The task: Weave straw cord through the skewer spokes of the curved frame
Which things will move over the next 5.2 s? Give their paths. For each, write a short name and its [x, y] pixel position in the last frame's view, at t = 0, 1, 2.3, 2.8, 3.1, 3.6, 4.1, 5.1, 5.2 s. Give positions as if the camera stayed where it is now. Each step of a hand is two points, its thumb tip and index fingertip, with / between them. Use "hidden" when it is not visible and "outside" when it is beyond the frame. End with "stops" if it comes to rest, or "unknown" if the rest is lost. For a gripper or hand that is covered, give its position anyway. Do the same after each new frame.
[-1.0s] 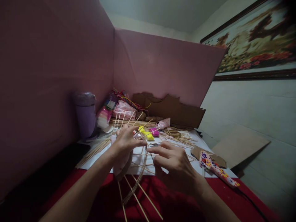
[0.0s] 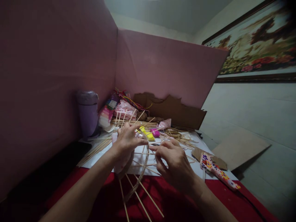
curved frame with skewer spokes and pink dotted base: [132, 161] [131, 154] [131, 154] [131, 154] [131, 152] [135, 152] [134, 151] [134, 146] [134, 145]
thin straw cord: [152, 153] [156, 157] [150, 151] [149, 151] [150, 150] [150, 147] [151, 147] [154, 146] [156, 145]
left hand: [147, 141]/[142, 127] [145, 132]/[136, 118] [143, 131]/[133, 119] [142, 132]/[132, 120] [140, 130]/[133, 124] [145, 137]/[143, 137] [153, 146]/[146, 148] [153, 147]/[148, 146] [153, 145]/[149, 145]
right hand: [158, 156]/[153, 156] [158, 155]/[157, 159] [152, 156]/[146, 153] [152, 154]/[145, 155] [151, 150]/[146, 155] [153, 147]/[147, 150] [153, 148]/[147, 150] [154, 145]/[154, 154] [156, 143]/[155, 151]

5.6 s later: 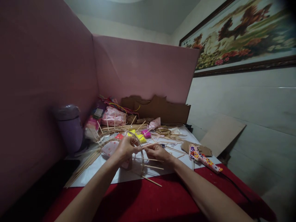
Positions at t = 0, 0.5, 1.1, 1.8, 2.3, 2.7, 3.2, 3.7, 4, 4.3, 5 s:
curved frame with skewer spokes and pink dotted base: [124, 152] [123, 152] [121, 152] [121, 152] [121, 152] [121, 152] [121, 152] [120, 151] [120, 151] [120, 150] [122, 144]
thin straw cord: [146, 149] [150, 150] [144, 151] [143, 153] [143, 153] [143, 151] [143, 151] [143, 157] [144, 158] [145, 158] [148, 148]
left hand: [145, 147]/[139, 149] [141, 149]/[139, 149] [140, 148]/[137, 148] [140, 149]/[137, 148] [141, 149]/[138, 148] [141, 149]/[138, 148] [141, 150]/[138, 148] [140, 149]/[137, 147] [139, 147]/[137, 146] [135, 144]/[137, 144] [140, 147]/[143, 152]
right hand: [143, 149]/[138, 152] [152, 151]/[152, 152] [150, 155]/[148, 157] [150, 158]/[147, 158] [148, 158]/[147, 160] [151, 157]/[144, 151] [150, 157]/[144, 153] [149, 161]/[149, 165] [149, 162]/[150, 166] [150, 162]/[149, 165] [152, 152]/[152, 155]

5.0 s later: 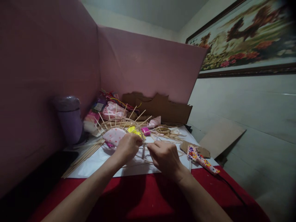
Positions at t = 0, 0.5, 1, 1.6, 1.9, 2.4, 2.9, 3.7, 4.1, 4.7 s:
curved frame with skewer spokes and pink dotted base: [122, 140] [128, 141] [134, 141] [131, 144] [130, 144] [133, 145] [136, 147] [138, 150] [139, 149] [134, 149]
thin straw cord: [147, 145] [168, 147] [180, 148] [162, 156] [160, 157] [161, 156] [162, 147] [158, 144] [158, 144] [165, 160]
left hand: [139, 144]/[141, 148] [152, 144]/[152, 149] [153, 149]/[157, 150] [152, 148]/[154, 153] [152, 147]/[153, 153] [150, 148]/[156, 143] [151, 155]/[164, 153] [153, 160]/[166, 159] [155, 161]/[167, 161] [150, 156]/[162, 154]
right hand: [151, 150]/[151, 152] [171, 148]/[167, 150] [187, 147]/[180, 150] [166, 162]/[160, 157] [163, 160]/[159, 162] [162, 157]/[159, 158] [165, 151]/[161, 147] [157, 145]/[158, 148] [157, 146]/[158, 149] [166, 165]/[164, 167]

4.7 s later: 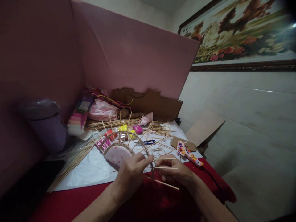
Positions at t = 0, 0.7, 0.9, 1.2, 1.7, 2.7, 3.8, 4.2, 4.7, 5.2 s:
curved frame with skewer spokes and pink dotted base: [126, 154] [125, 154] [126, 154] [125, 154] [128, 153] [131, 149] [128, 147] stops
left hand: [142, 160]/[154, 157] [142, 161]/[153, 158] [142, 163]/[153, 159] [141, 164]/[153, 160] [144, 159]/[153, 155] [151, 155]/[156, 154] [149, 152]/[152, 147] [148, 152]/[152, 148] [148, 153]/[153, 151] [147, 159]/[153, 152]
right hand: [158, 168]/[156, 169] [157, 171]/[158, 173] [158, 171]/[159, 174] [159, 171]/[160, 174] [162, 165]/[162, 170] [160, 167]/[159, 170] [161, 169]/[155, 170] stops

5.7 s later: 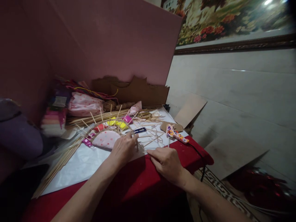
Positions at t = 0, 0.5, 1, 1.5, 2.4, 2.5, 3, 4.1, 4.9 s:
curved frame with skewer spokes and pink dotted base: [114, 139] [113, 135] [112, 134] [111, 134] [113, 136] [114, 133] stops
thin straw cord: [148, 151] [141, 150] [140, 152] [139, 150] [139, 143] [139, 139] [141, 137] [142, 138] [151, 138]
left hand: [134, 143]/[138, 137] [133, 138]/[136, 131] [133, 136]/[135, 129] [132, 136]/[135, 129] [133, 140]/[138, 132] [132, 139]/[136, 134] [138, 144]/[140, 140] stops
right hand: [151, 155]/[146, 153] [144, 156]/[139, 156] [143, 156]/[137, 156] [141, 151]/[136, 152] [139, 144]/[137, 144] [139, 141]/[137, 143] [139, 140]/[138, 143] [139, 142]/[138, 144] [151, 137]/[152, 140]

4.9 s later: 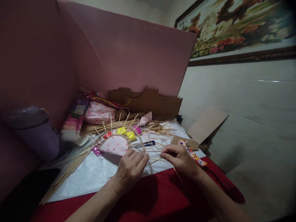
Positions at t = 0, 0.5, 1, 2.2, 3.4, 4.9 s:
thin straw cord: [160, 155] [163, 142] [152, 145] [147, 147] [144, 141] [146, 147]
right hand: [161, 154]/[161, 158] [164, 142]/[164, 144] [149, 145]/[152, 148] [146, 146]/[146, 148] [142, 151]/[141, 144] [144, 149]/[147, 150]

